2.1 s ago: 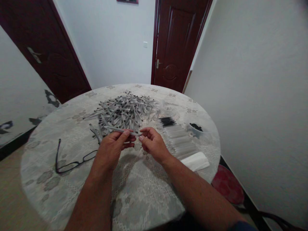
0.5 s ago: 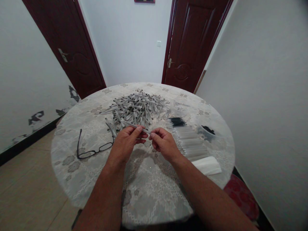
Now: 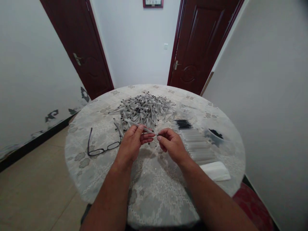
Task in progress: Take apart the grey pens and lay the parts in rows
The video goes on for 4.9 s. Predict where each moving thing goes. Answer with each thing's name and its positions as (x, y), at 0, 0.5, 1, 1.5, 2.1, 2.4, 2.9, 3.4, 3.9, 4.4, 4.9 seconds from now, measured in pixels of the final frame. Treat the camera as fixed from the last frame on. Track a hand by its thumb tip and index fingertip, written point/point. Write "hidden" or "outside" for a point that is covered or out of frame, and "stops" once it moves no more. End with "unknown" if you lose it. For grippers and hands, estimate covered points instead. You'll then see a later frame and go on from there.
grey translucent pen barrel: (141, 128) (142, 126) (145, 128) (143, 127) (145, 128) (144, 129) (148, 131) (141, 127) (145, 127) (161, 138) (168, 151)
black ink refill: hidden hidden hidden (157, 142) (159, 141) (158, 143) (157, 147) (178, 121) (179, 120) hidden hidden
left hand: (145, 125)/(145, 128) (147, 126)/(147, 129) (152, 129)/(152, 131) (151, 129)/(151, 133) (151, 128)/(152, 133) (149, 128)/(151, 132) (153, 132)/(154, 137) (146, 126)/(147, 130) (152, 131)/(153, 134) (163, 146)/(160, 147) (167, 157)/(164, 161)
right hand: (158, 137)/(159, 136) (205, 120)/(210, 114) (156, 139)/(153, 136) (162, 151)/(159, 148) (161, 146)/(160, 145) (161, 149)/(160, 147) (162, 153)/(154, 150) (179, 124)/(176, 122) (182, 125)/(181, 126) (171, 136)/(170, 134) (174, 159)/(172, 156)

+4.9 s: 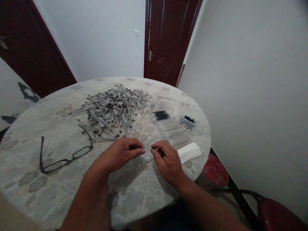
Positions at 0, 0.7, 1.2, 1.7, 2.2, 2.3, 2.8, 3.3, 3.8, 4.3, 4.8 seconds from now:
grey translucent pen barrel: (147, 144) (150, 145) (176, 133) (176, 134) hidden hidden hidden hidden hidden hidden hidden
grey translucent pen barrel: hidden hidden hidden hidden hidden hidden (124, 131) (125, 130) (112, 126) stops
left hand: (145, 151)/(143, 155) (146, 154)/(144, 157) (138, 139)/(138, 141) (136, 137)/(136, 138) (90, 124)/(89, 121) (86, 124)/(85, 122) (81, 125)/(81, 123) (87, 124)/(88, 122) (122, 125)/(125, 130) (120, 124)/(121, 127) (118, 124)/(120, 127)
right hand: (153, 151)/(151, 149) (150, 146)/(149, 146) (181, 136)/(177, 134) (179, 137)/(176, 136) (149, 151)/(145, 151) (135, 156)/(131, 154) (129, 145)/(129, 146) (130, 141)/(130, 142) (132, 134)/(131, 133) (137, 126)/(135, 137) (135, 128)/(133, 136)

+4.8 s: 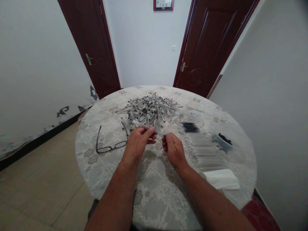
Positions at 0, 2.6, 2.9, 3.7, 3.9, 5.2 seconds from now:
small black pen end plug: (164, 136) (163, 133) (162, 133) (162, 132) (162, 131) (169, 129)

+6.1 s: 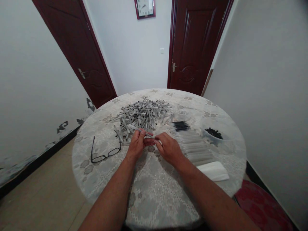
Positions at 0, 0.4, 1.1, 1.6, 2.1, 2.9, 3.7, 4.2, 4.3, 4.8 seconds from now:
grey translucent pen barrel: (142, 132) (142, 133) (139, 130) (138, 132) (140, 131) (142, 130) (159, 147) (154, 149) (154, 150) (151, 148)
black ink refill: hidden (154, 139) (157, 137) (184, 125) (174, 123) (171, 122) hidden hidden hidden hidden
left hand: (146, 131)/(145, 132) (147, 132)/(147, 133) (144, 130)/(144, 132) (141, 130)/(142, 132) (144, 130)/(146, 132) (146, 130)/(147, 134) (161, 151)/(162, 157) (158, 152)/(159, 155) (158, 151)/(159, 156) (159, 152)/(154, 163)
right hand: (156, 141)/(155, 141) (157, 141)/(156, 142) (165, 140)/(164, 142) (190, 124)/(190, 122) (177, 125)/(175, 125) (171, 127)/(169, 128) (161, 141)/(160, 143) (155, 147)/(153, 150) (156, 146)/(153, 149) (163, 137)/(160, 140)

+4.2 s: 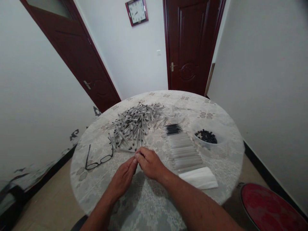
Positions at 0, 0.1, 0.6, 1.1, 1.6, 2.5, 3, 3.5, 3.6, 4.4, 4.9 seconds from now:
grey translucent pen barrel: (136, 158) (136, 159) (134, 156) (133, 154) (138, 150) (132, 146) (133, 146) (131, 151) (131, 151) (131, 145) (136, 148)
left hand: (139, 160)/(143, 163) (139, 159)/(142, 163) (141, 160)/(137, 171) (134, 142)/(138, 144) (138, 142)/(141, 145) (134, 140)/(137, 144) (135, 143)/(138, 144) (129, 146)/(133, 150) (128, 146)/(133, 149) (122, 143)/(126, 143) (127, 147)/(131, 147)
right hand: (137, 156)/(135, 159) (137, 155)/(135, 158) (143, 146)/(140, 149) (146, 147)/(144, 146) (145, 148)/(143, 147) (166, 117)/(166, 114) (137, 148)/(136, 147) (135, 154)/(134, 153) (135, 154)/(134, 152) (137, 148)/(137, 146) (140, 151)/(139, 150)

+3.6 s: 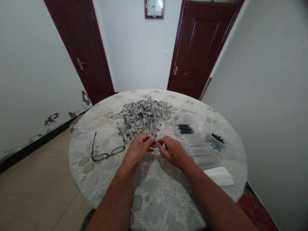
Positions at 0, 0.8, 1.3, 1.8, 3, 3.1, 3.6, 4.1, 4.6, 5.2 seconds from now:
grey translucent pen barrel: (155, 142) (157, 136) (161, 140) (201, 146) hidden hidden hidden hidden hidden hidden
grey translucent pen barrel: hidden hidden hidden hidden (150, 135) (150, 135) (153, 136) (152, 133) (143, 140) (148, 140)
left hand: (156, 137)/(157, 141) (149, 132)/(148, 134) (155, 137)/(154, 139) (152, 133)/(151, 136) (136, 131)/(138, 133) (136, 132)/(138, 133) (144, 134)/(145, 138) (150, 136)/(151, 137) (150, 135)/(150, 137) (148, 134)/(149, 138)
right hand: (159, 146)/(157, 145) (165, 140)/(163, 138) (166, 143)/(164, 142) (206, 146)/(203, 145) (161, 145)/(156, 141) (161, 144)/(158, 143) (159, 145)/(159, 144) (163, 141)/(160, 136) (153, 146)/(153, 150) (152, 146)/(151, 151)

